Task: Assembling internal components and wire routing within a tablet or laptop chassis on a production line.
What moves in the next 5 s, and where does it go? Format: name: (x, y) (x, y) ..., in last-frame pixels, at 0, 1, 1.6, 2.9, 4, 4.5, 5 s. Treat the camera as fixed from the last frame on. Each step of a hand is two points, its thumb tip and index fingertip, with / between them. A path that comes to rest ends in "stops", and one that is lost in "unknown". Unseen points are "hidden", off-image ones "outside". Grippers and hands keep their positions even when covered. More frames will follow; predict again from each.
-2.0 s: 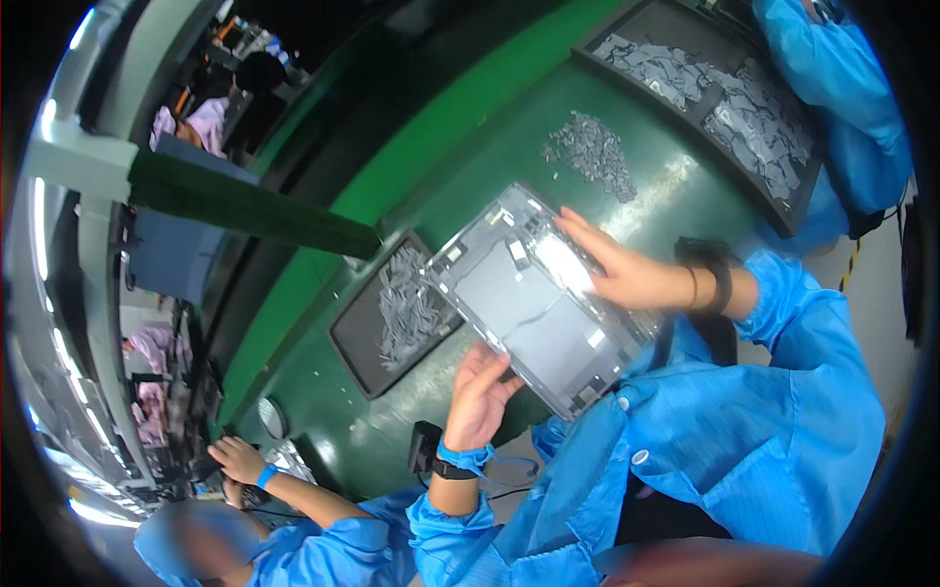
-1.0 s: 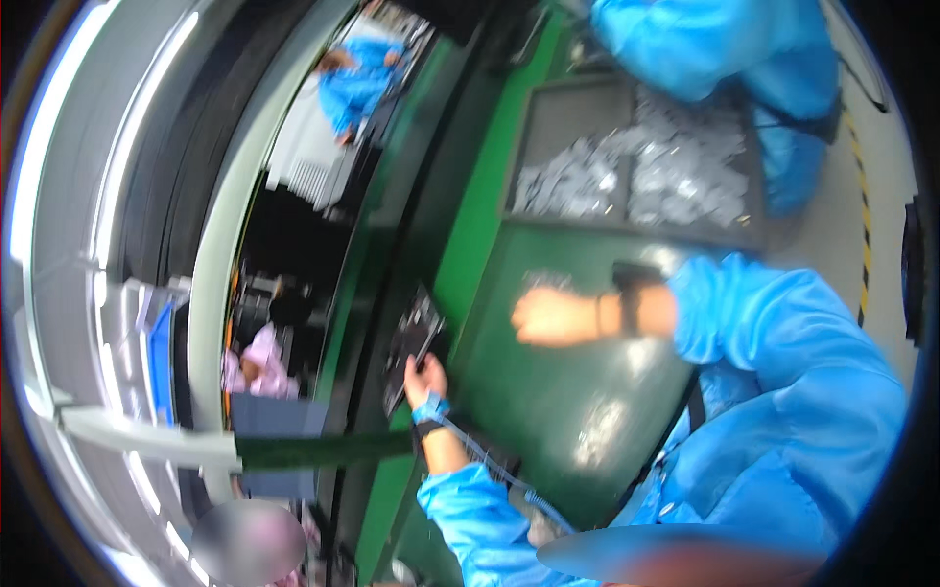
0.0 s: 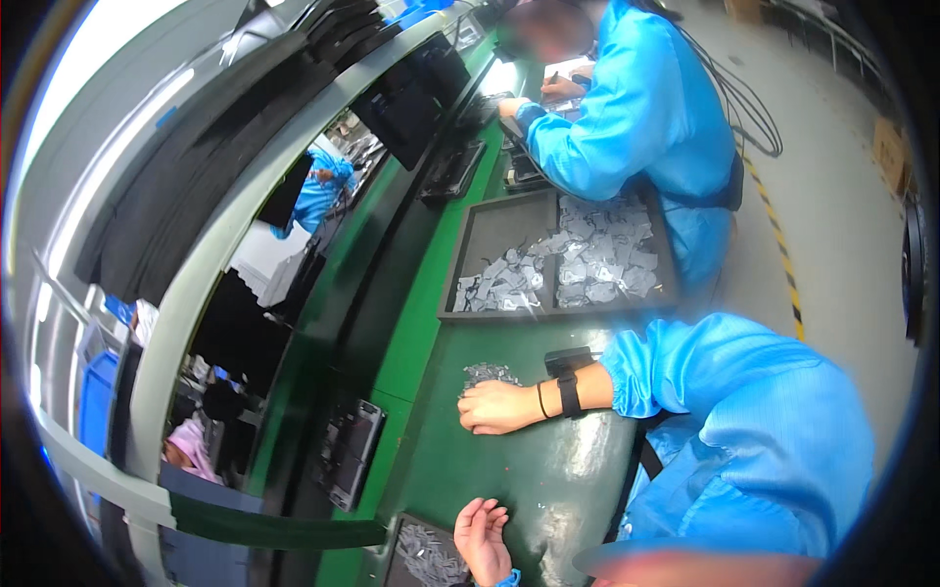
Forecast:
gray tablet chassis: (452, 170) (452, 170) (452, 170) (452, 170) (406, 285) (371, 327) (406, 441)
right hand: (478, 434)/(480, 430) (469, 447)/(461, 442) (481, 451)/(471, 448) (479, 450)/(472, 446) (418, 293)/(432, 281) (381, 332)/(384, 322) (493, 350)/(475, 352)

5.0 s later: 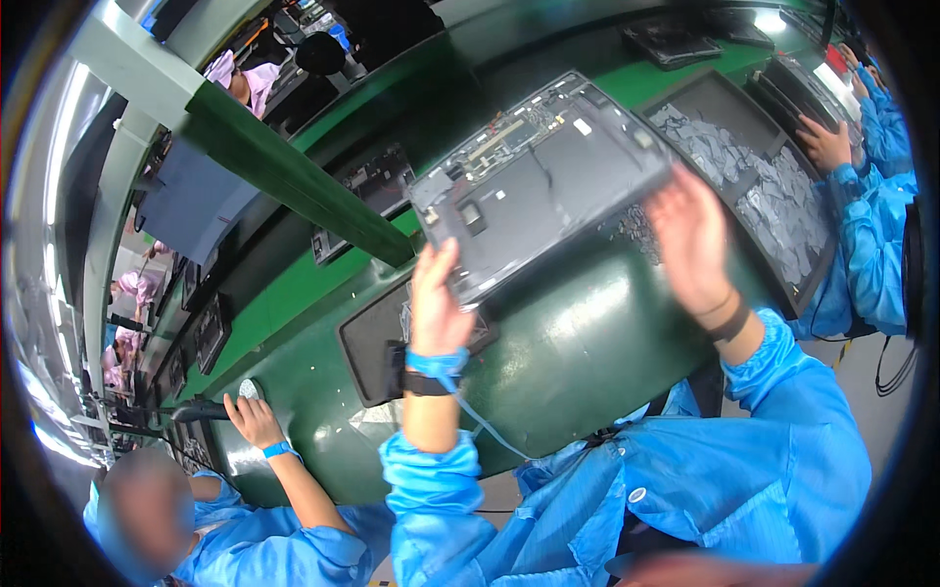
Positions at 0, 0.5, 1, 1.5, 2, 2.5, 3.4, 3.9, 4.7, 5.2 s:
gray tablet chassis: (536, 183) (571, 355) (585, 348) stops
left hand: (448, 247)/(456, 227) (527, 284)/(543, 264) (532, 269)/(536, 265) (437, 330)/(442, 322) (450, 332)/(449, 324) (453, 327)/(448, 324) (550, 293)/(548, 279) (548, 288)/(538, 266) (562, 251)/(561, 245) (568, 253)/(565, 246)
right hand: (692, 181)/(671, 168) (602, 276)/(574, 253) (633, 331)/(612, 312) (612, 220)/(609, 214) (607, 223)/(607, 219) (591, 240)/(594, 239) (600, 246)/(590, 237) (594, 242)/(587, 228) (599, 237)/(601, 233) (585, 242)/(586, 239)

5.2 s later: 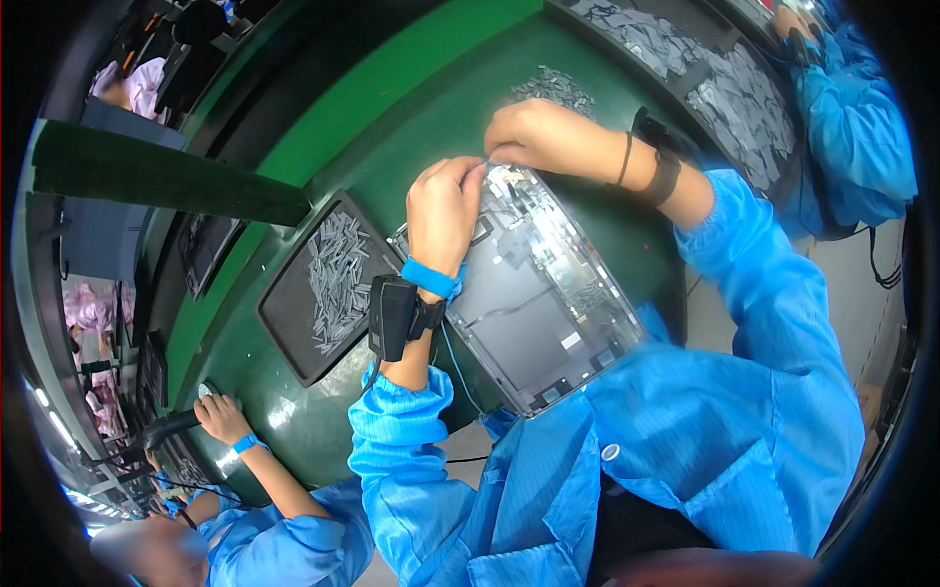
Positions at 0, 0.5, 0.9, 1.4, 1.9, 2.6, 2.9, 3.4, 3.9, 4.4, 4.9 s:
gray tablet chassis: (521, 286) (521, 285) (520, 282) (520, 285) (525, 285) (520, 284) (522, 286) (528, 280) (516, 289) (369, 90) (336, 75)
left hand: (481, 173)/(477, 165) (480, 180)/(477, 173) (514, 245)/(501, 225) (509, 243)/(503, 218) (517, 194)/(522, 175) (480, 172)/(479, 161) (481, 175)/(482, 160) (440, 309)/(419, 273) (485, 346)/(479, 324) (330, 154)/(329, 152) (335, 85)/(346, 87)
right hand: (500, 158)/(501, 153) (507, 165)/(506, 156) (521, 166)/(532, 158) (529, 159)/(521, 147) (567, 226)/(542, 217) (548, 203)/(527, 182) (552, 208)/(523, 187) (576, 205)/(546, 169) (577, 273)/(567, 188) (527, 110)/(525, 106) (520, 124)/(518, 123)

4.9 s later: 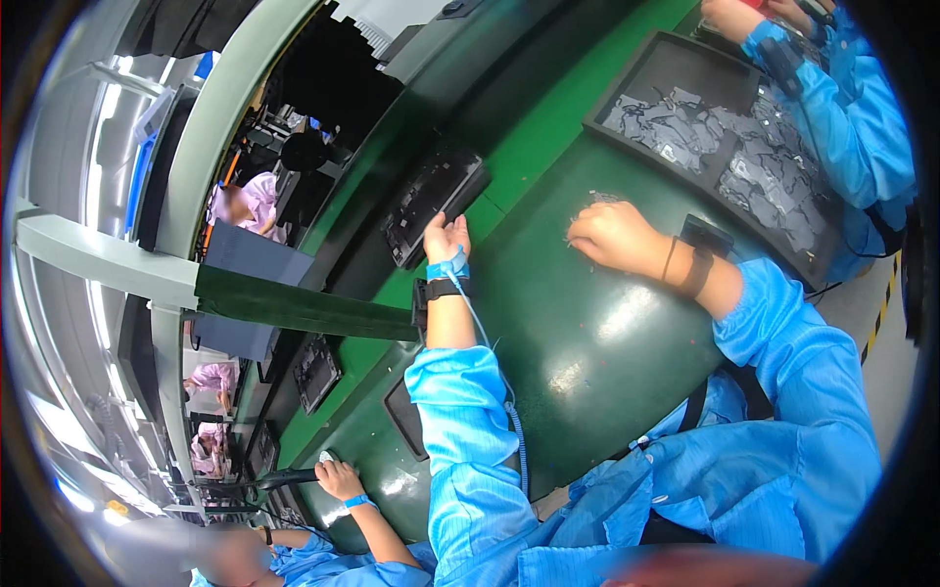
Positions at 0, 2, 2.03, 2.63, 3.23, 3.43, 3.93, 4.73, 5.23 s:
gray tablet chassis: (435, 205) (399, 261) stops
left hand: (435, 216)/(445, 215) outside outside (296, 479)/(291, 480) (277, 496)/(268, 476) (285, 485)/(281, 476) (284, 473)/(275, 462) (271, 486)/(257, 485) (264, 507)/(248, 519)
right hand: (581, 245)/(580, 244) (568, 261)/(565, 255) (569, 260)/(566, 254) (570, 260)/(563, 254) (575, 258)/(568, 253) (573, 261)/(567, 254) (572, 265)/(564, 259) (569, 266)/(564, 261) (576, 253)/(571, 246)

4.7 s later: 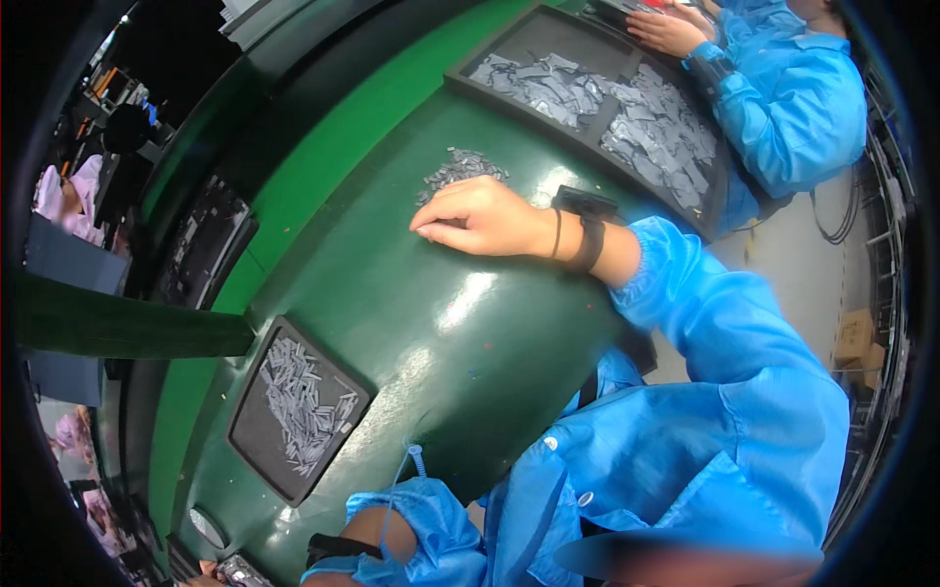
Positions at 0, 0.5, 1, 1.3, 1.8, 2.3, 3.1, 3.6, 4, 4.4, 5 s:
gray tablet chassis: hidden hidden hidden hidden hidden hidden hidden (465, 15) (465, 15) (450, 24) (427, 15)
right hand: (432, 236)/(424, 231) (440, 220)/(432, 212) (456, 199)/(449, 195) (459, 202)/(453, 199) (456, 206)/(455, 204) (456, 217)/(454, 210) (454, 216)/(454, 209) (443, 224)/(448, 214) (429, 271)/(429, 262) (427, 301)/(424, 294) (429, 286)/(428, 275)

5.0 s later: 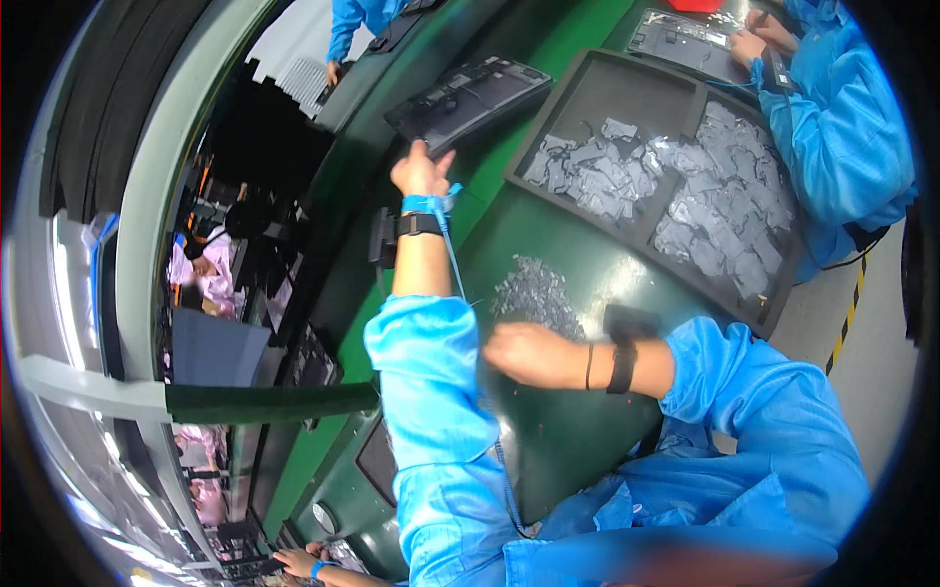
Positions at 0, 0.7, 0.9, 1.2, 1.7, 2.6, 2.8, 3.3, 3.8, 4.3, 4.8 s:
gray tablet chassis: (467, 103) (513, 434) (522, 444) (536, 421) stops
left hand: (416, 139)/(423, 145) (412, 418)/(431, 402) (439, 417)/(457, 400) (456, 385)/(456, 370) (507, 354)/(493, 328) (514, 371)/(496, 347) (512, 369)/(494, 339) (508, 363)/(498, 353) (424, 438)/(420, 427) (425, 448)/(420, 443) (426, 436)/(423, 436)
right hand: (500, 371)/(499, 363) (504, 278)/(496, 265) (504, 292)/(496, 280) (505, 301)/(503, 293) (503, 308)/(501, 300) (504, 349)/(501, 345) (502, 349)/(499, 344) (508, 320)/(504, 312) (508, 331)/(508, 326) (521, 311)/(518, 305) (515, 325)/(515, 315)

